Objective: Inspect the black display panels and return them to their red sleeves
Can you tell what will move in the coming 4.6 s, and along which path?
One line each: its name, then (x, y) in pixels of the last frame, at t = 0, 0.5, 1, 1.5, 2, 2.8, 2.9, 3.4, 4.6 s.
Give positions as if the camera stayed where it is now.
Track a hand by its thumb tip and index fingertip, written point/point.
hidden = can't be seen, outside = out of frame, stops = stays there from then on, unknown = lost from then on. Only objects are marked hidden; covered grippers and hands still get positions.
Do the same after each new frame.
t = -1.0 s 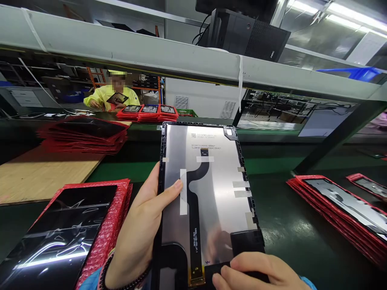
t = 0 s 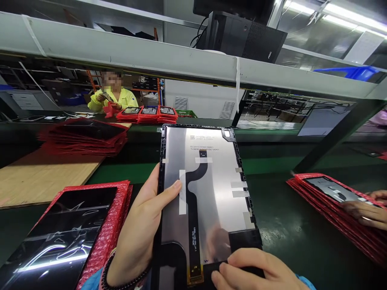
black display panel: (204, 205) (203, 203) (198, 201) (204, 202) (207, 204) (212, 203) (207, 197) (225, 209) (220, 203)
blue pen: hidden (248, 279) (292, 269) (337, 258) (329, 267) (307, 244) (290, 236) (325, 226) (333, 261)
left hand: (184, 176)/(176, 154) (185, 172)/(175, 154) (181, 172)/(165, 154) (181, 175)/(155, 156) (186, 185)/(161, 155) (199, 191)/(175, 160) (196, 190)/(177, 163) (193, 207)/(235, 205) (141, 165)/(150, 165)

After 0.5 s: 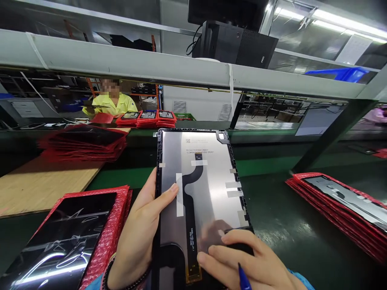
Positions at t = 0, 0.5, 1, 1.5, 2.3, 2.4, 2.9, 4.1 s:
black display panel: (200, 205) (195, 204) (202, 204) (204, 205) (209, 205) (204, 199) (221, 210) (216, 204)
blue pen: (244, 278) (286, 266) (328, 255) (322, 264) (302, 242) (285, 235) (316, 224) (325, 257)
left hand: (182, 175)/(173, 158) (178, 175)/(163, 158) (178, 178)/(154, 160) (183, 187)/(159, 160) (195, 193)/(172, 163) (192, 192)/(174, 166) (191, 209)/(230, 206) (139, 170)/(148, 170)

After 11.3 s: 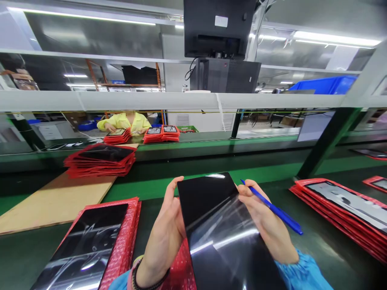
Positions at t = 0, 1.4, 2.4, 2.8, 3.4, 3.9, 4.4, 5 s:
black display panel: (224, 238) (193, 244) (117, 263) (70, 274) (100, 222) stops
black display panel: hidden hidden (196, 248) (196, 248) (195, 252) (199, 248) (197, 227) (188, 198)
red bubble-wrap sleeve: (183, 270) (183, 270) (118, 266) (100, 265) (120, 221) stops
blue pen: (273, 208) (253, 226) (257, 253) (248, 258) (240, 259) (248, 252) (311, 248) (256, 228)
left hand: (177, 193)/(177, 178) (167, 223)/(159, 214) unknown
right hand: (240, 195)/(248, 184) (234, 210)/(231, 204) (233, 226)/(223, 226) (222, 238)/(220, 248) (213, 259)/(228, 270) (220, 239)/(224, 256) (268, 204)/(246, 202) (222, 216)/(217, 186)

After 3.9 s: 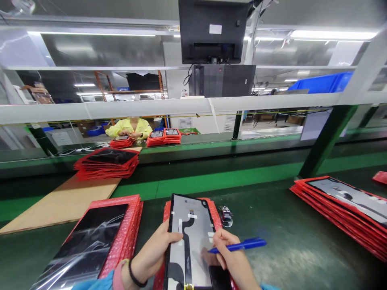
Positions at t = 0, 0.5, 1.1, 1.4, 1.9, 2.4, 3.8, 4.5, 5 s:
black display panel: (192, 243) (188, 221) (180, 196) (193, 186) (198, 185) (198, 185) (189, 185) (197, 196) (203, 197)
blue pen: (239, 246) (288, 238) (240, 221) (248, 215) (253, 224) (250, 229) (242, 207) (244, 225) (262, 239)
left hand: (186, 236)/(187, 222) (172, 196)/(168, 181) (165, 183)/(155, 170) (177, 200)/(150, 168) (184, 213)/(160, 172) (186, 210)/(162, 171) (171, 197)/(175, 189) unknown
right hand: (212, 234)/(217, 251) (251, 199)/(234, 198) (209, 211)/(208, 185) (214, 199)/(219, 176) (221, 205)/(228, 179) (219, 207)/(226, 182) (225, 190)/(223, 171) (227, 218)/(217, 186) (242, 229)/(222, 197)

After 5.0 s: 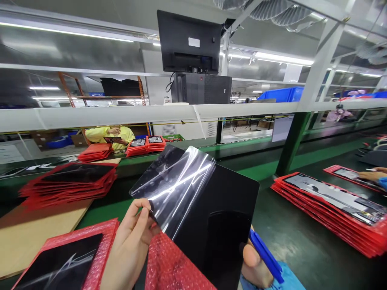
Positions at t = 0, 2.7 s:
black display panel: (197, 213) (162, 224)
blue pen: (266, 256) (248, 255)
left hand: (150, 204)/(149, 206) (121, 212)/(122, 216)
right hand: (246, 249)/(217, 209) (206, 236)/(199, 232)

